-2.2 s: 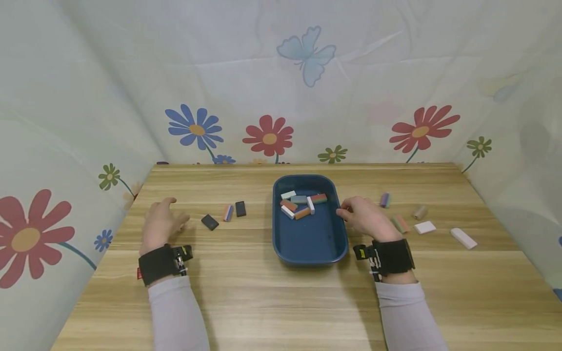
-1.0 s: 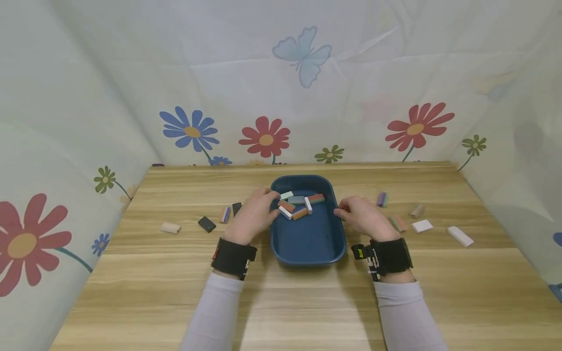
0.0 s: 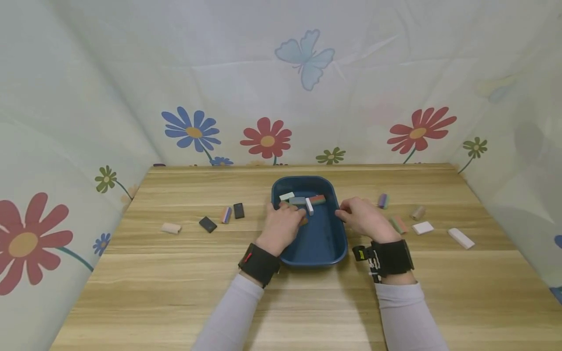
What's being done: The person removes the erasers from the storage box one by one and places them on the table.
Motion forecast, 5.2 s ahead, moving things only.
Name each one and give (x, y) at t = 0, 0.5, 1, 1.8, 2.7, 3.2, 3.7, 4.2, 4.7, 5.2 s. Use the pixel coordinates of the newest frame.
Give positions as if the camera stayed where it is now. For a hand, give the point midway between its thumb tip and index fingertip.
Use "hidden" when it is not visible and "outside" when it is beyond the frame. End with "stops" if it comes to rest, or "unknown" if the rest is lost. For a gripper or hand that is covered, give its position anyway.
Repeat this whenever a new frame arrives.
orange and blue eraser: (304, 220) (301, 215) (298, 210) (235, 216) (240, 224) (240, 223) (236, 225) stops
left hand: (306, 217) (305, 220) (301, 207) (241, 215) (249, 217) (248, 216) (253, 203) (298, 187) (311, 192) (310, 200)

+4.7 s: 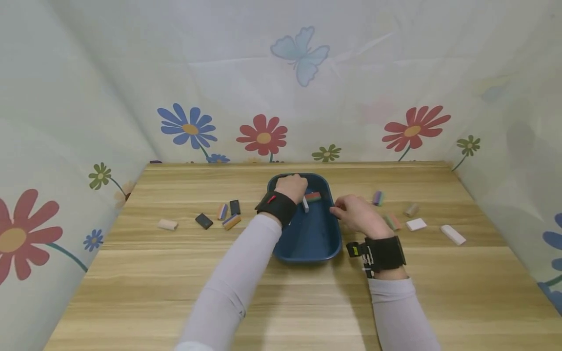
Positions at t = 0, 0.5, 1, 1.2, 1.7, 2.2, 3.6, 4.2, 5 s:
gray-blue eraser: hidden hidden hidden hidden (285, 181) (244, 233) (237, 260) (231, 264) (231, 264)
left hand: (306, 190) (306, 198) (308, 196) (307, 194) (290, 184) (256, 231) (247, 258) (271, 225) (321, 194)

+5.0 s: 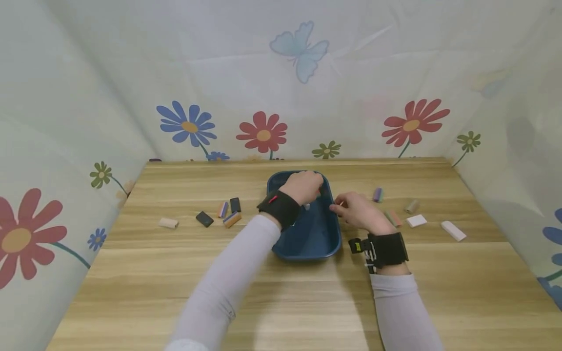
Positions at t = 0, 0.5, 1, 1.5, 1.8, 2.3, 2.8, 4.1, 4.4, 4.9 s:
red and green eraser: hidden hidden hidden hidden hidden hidden (186, 237) hidden hidden (180, 248)
left hand: (322, 191) (321, 191) (319, 194) (320, 196) (302, 192) (234, 207) (194, 240) (207, 225) (243, 214) (285, 203)

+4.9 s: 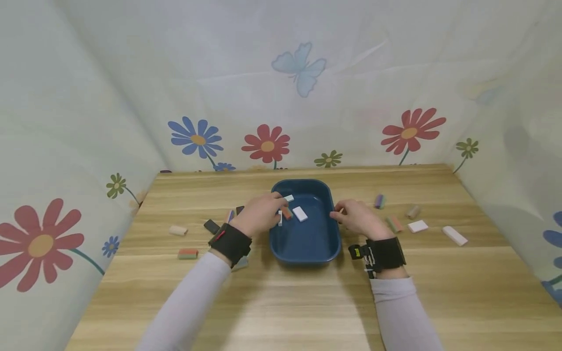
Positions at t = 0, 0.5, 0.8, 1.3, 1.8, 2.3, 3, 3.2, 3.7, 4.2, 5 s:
orange and green eraser: (286, 213) hidden hidden hidden (289, 202) (237, 196) (197, 209) stops
left hand: (288, 209) (295, 211) (294, 212) (293, 213) (294, 203) (246, 197) (207, 210) (208, 210) (205, 182) (228, 157) (300, 175)

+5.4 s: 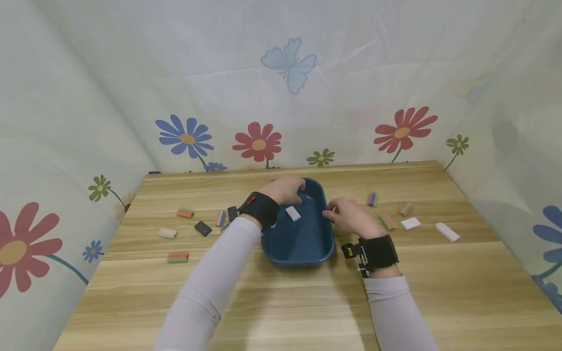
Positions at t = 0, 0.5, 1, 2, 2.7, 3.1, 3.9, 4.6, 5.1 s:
wide white eraser: (292, 213) hidden hidden (224, 205) (194, 229) (189, 241) (193, 239) stops
left hand: (306, 197) (299, 218) (303, 215) (236, 208) (204, 227) (198, 233) (205, 231) (234, 210) (282, 205)

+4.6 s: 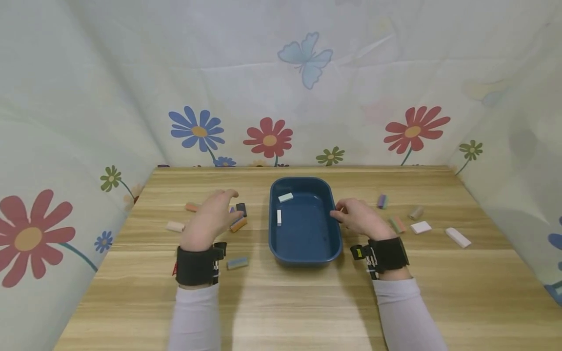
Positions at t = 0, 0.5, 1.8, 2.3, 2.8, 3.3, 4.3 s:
left hand: (246, 204) (293, 201) (301, 196) (303, 192) (274, 173) (224, 185) (222, 192)

